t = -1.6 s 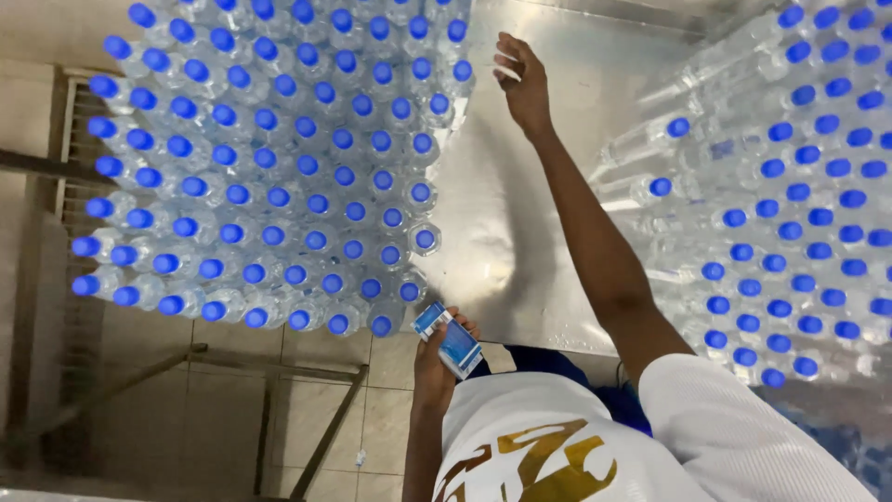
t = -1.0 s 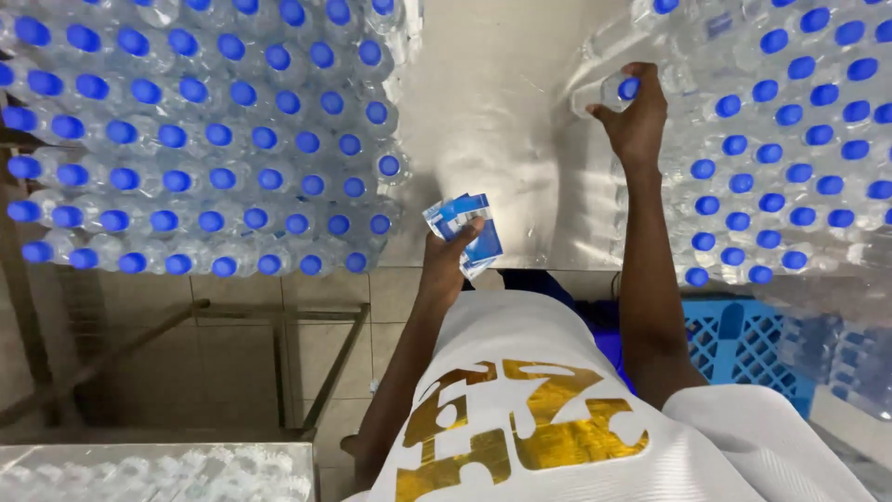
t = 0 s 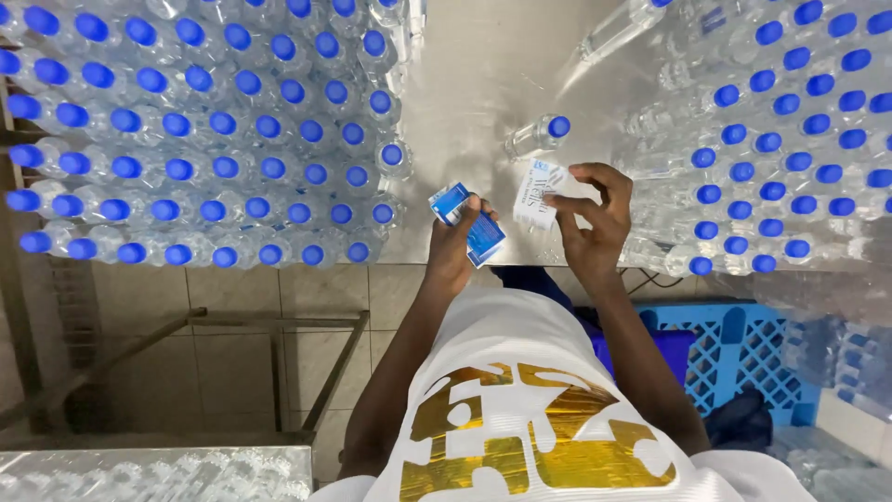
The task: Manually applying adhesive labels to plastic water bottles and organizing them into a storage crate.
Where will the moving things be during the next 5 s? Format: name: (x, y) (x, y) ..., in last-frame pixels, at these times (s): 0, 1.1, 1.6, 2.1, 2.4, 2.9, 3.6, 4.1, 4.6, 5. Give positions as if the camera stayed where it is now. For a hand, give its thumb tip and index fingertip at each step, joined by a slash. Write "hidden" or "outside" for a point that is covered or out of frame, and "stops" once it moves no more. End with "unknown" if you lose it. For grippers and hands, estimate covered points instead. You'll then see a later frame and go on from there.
stack of blue and white labels: (468, 223) (459, 240) (463, 237) (468, 235) (469, 234) (471, 240) (458, 253) (455, 253) (451, 243) (435, 255)
clear water bottle with blue cap: (537, 135) (537, 135) (537, 135) (537, 135) (537, 135) (537, 135) (540, 132) (541, 132) (533, 119) outside
blue and white sleeve label: (546, 194) (580, 116) (582, 120) (560, 133) (555, 127) (555, 127) (526, 138) (523, 140) (517, 128) outside
left hand: (480, 199)/(483, 203) (472, 218)/(483, 219) (476, 211)/(488, 215) (480, 206)/(492, 214) (481, 207)/(492, 215) (481, 214)/(492, 224) (466, 228)/(476, 234) (460, 227)/(471, 234) (458, 232)/(465, 221) (440, 242)/(449, 229)
right hand: (552, 195)/(547, 199) (606, 108)/(600, 103) (599, 134)/(600, 127) (585, 137)/(584, 130) (561, 145)/(569, 128) (542, 149)/(580, 87) (519, 155)/(544, 102) (516, 157)/(546, 97) (524, 137)/(552, 91) outside

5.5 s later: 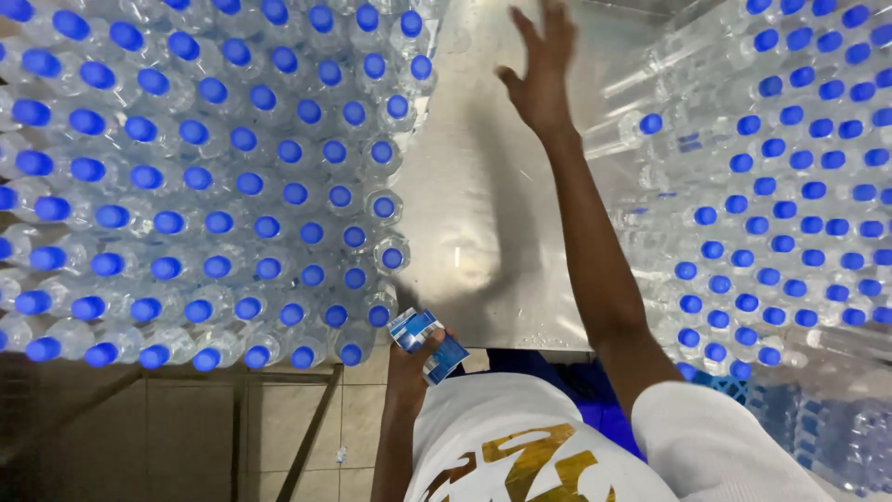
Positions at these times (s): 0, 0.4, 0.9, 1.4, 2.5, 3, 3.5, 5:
stack of blue and white labels: (428, 344) (450, 321) (463, 340) (475, 409) (439, 385) (444, 376) (446, 369) (444, 367)
clear water bottle with blue cap: (622, 132) (608, 149) (523, 236) (527, 240) (527, 240) (527, 240) (527, 240) (526, 232)
blue and white sleeve label: hidden hidden hidden (513, 392) (556, 239) (552, 245) (542, 238) (508, 237)
left hand: (442, 332)/(438, 325) (465, 312)/(456, 304) (494, 344)/(479, 334) (499, 405)/(497, 393) (488, 376)/(468, 375) (492, 371)/(473, 367) (490, 363)/(474, 361) (483, 356)/(468, 354)
right hand: (499, 68)/(524, 10) (597, 149)/(631, 130) (520, 253)/(533, 219) (520, 398)/(521, 361) (580, 247)/(568, 239) (558, 258)/(560, 257) (532, 253)/(562, 222) (513, 263)/(538, 199)

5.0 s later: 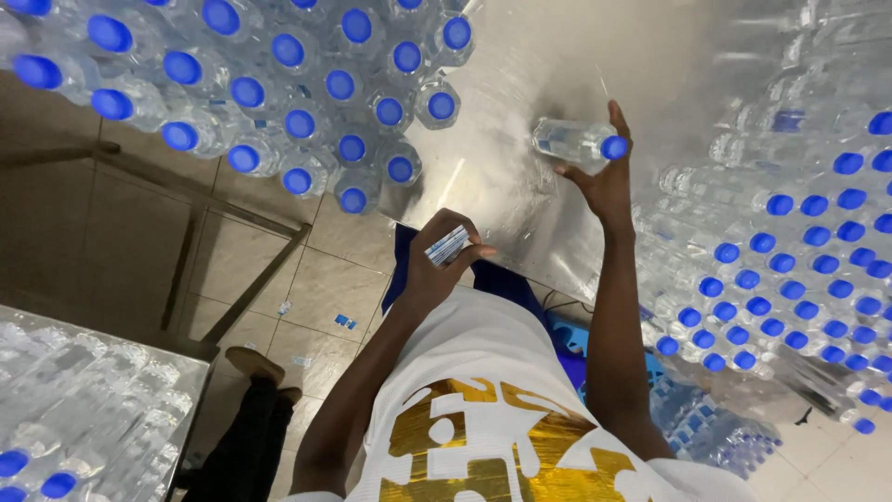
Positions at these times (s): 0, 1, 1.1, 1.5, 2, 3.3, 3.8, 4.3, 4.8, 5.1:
stack of blue and white labels: (449, 247) (444, 220) (451, 219) (529, 239) (567, 270) (513, 251) (428, 247) (436, 234) (479, 232) (520, 261)
clear water bottle with blue cap: hidden hidden hidden hidden (830, 398) (835, 409) (609, 140) (612, 127) stops
clear water bottle with blue cap: hidden hidden hidden hidden hidden (789, 441) (593, 182) (583, 184) (601, 197) (601, 197)
left hand: (495, 249)/(478, 242) (455, 226)/(468, 189) (467, 225)/(478, 188) (556, 245)/(558, 215) (587, 272)/(586, 242) (532, 255)/(549, 231) (446, 246)/(461, 218) (457, 233)/(471, 206) (501, 229)/(505, 205) (541, 252)/(543, 219)
right hand: (550, 170)/(610, 106) (496, 35)/outside (536, 82)/(589, 35) (765, 381)/(775, 372) (870, 407)/(883, 412) (880, 388)/outside (621, 135)/(649, 155) (596, 144)/(671, 134) (713, 237)/(780, 219) outside

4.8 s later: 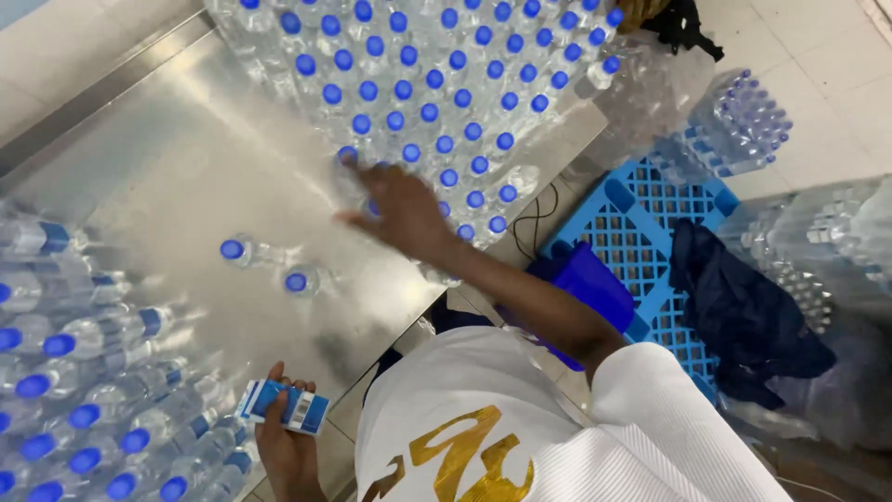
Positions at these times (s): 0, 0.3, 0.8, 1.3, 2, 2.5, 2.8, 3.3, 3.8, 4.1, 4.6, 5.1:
stack of blue and white labels: (283, 406) (307, 389) (348, 400) (312, 403) (271, 493) (268, 476) (274, 461) (273, 433) (248, 460) (278, 443) (278, 382) (271, 391)
clear water bottle with blue cap: hidden (606, 40) (582, 95) (631, 164) (250, 335) (246, 316) stops
clear water bottle with blue cap: hidden hidden hidden (662, 199) (279, 357) (276, 345) (298, 340) stops
blue and white sleeve label: hidden hidden hidden hidden hidden hidden hidden (267, 422) (273, 415) (285, 400) (344, 382) (375, 366)
blue and white sleeve label: hidden hidden hidden hidden hidden hidden hidden hidden outside outside outside (225, 383)
left hand: (283, 389)/(279, 367) (299, 374)/(287, 350) (336, 385)/(320, 372) (304, 390)/(291, 370) (264, 482)/(255, 452) (260, 466)/(263, 430) (270, 450)/(271, 415) (283, 413)/(270, 401) (252, 430)/(256, 423) (277, 423)/(282, 411) (285, 369)/(289, 366) (304, 326)/(289, 320)
right hand: (339, 218)/(345, 156) (603, 20)/(618, 23) (589, 55)/(611, 47) (651, 151)/(653, 141) (244, 348)/(260, 312) (248, 342)/(237, 283) (259, 350)/(235, 299) (296, 441)/(263, 401) (280, 410)/(275, 399) (298, 400)/(290, 395) (352, 378)/(350, 370) (384, 363)/(386, 355)

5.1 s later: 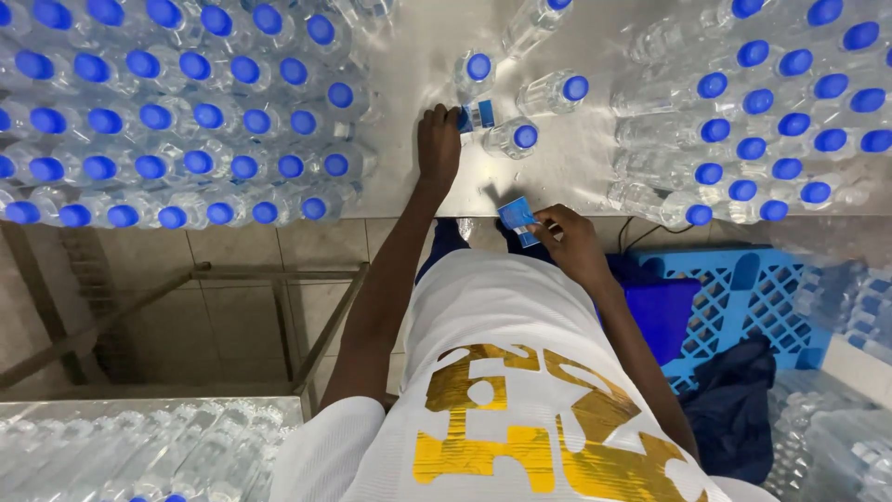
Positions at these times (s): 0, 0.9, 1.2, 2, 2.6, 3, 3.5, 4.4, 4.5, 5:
stack of blue and white labels: (417, 157) (404, 162) (396, 164) (398, 166) (394, 168) (401, 167) (403, 165) (404, 177) stops
blue and white sleeve label: (520, 220) (539, 194) (548, 183) (567, 185) (522, 132) (516, 133) (515, 133) (518, 130) (518, 131) (507, 141)
blue and white sleeve label: (475, 117) (405, 158) (347, 184) (248, 249) (203, 279) (223, 255) (208, 231) (207, 185) (212, 185) (216, 161)
left hand: (458, 129)/(455, 112) (422, 152)/(416, 153) (414, 152)/(410, 152) (417, 153)/(411, 154) (415, 156)/(406, 155) (421, 155)/(413, 153) (418, 153)/(411, 149) (420, 164)/(412, 162) stops
right hand: (531, 226)/(535, 220) (565, 183)/(547, 186) (556, 171)/(562, 176) (573, 191)/(575, 160) (514, 151)/(510, 132) (506, 156)/(504, 143) (514, 154)/(520, 131) (507, 144)/(530, 109) (503, 145)/(542, 99) (493, 155)/(518, 116)

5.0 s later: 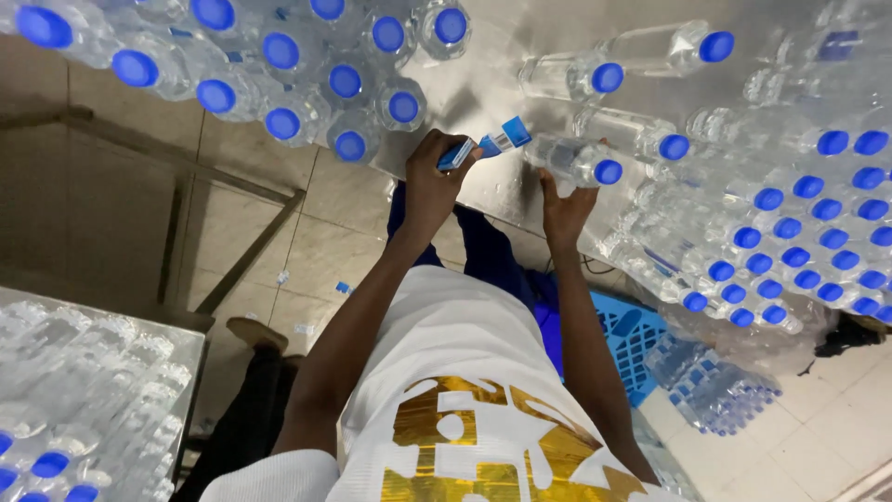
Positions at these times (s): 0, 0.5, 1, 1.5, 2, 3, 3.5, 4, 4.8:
stack of blue and white labels: (456, 155) (452, 169) (434, 175) (413, 188) (429, 183) (506, 232) (461, 179) (442, 177) (441, 182)
clear water bottle with blue cap: (576, 160) (575, 158) (554, 153) outside hidden hidden hidden hidden hidden
blue and white sleeve label: (564, 159) (555, 153) (535, 148) hidden hidden hidden hidden hidden hidden
blue and white sleeve label: (505, 138) (497, 152) (480, 159) (461, 166) (479, 166) (552, 202) (601, 166) (621, 92) (588, 96)
left hand: (480, 148)/(471, 144) (474, 163)/(466, 157) (457, 168)/(450, 163) (438, 181)/(432, 177) (453, 180)/(448, 175) (517, 199)/(534, 199) (499, 172)/(493, 160) (476, 170)/(469, 159) (473, 175)/(467, 165)
right hand: (542, 165)/(590, 140) (533, 160)/(573, 137) (534, 167)/(585, 145) outside (515, 37)/outside (574, 198)/(549, 180) (603, 173)/(623, 169) (603, 91)/(627, 107) (554, 117)/(625, 73)

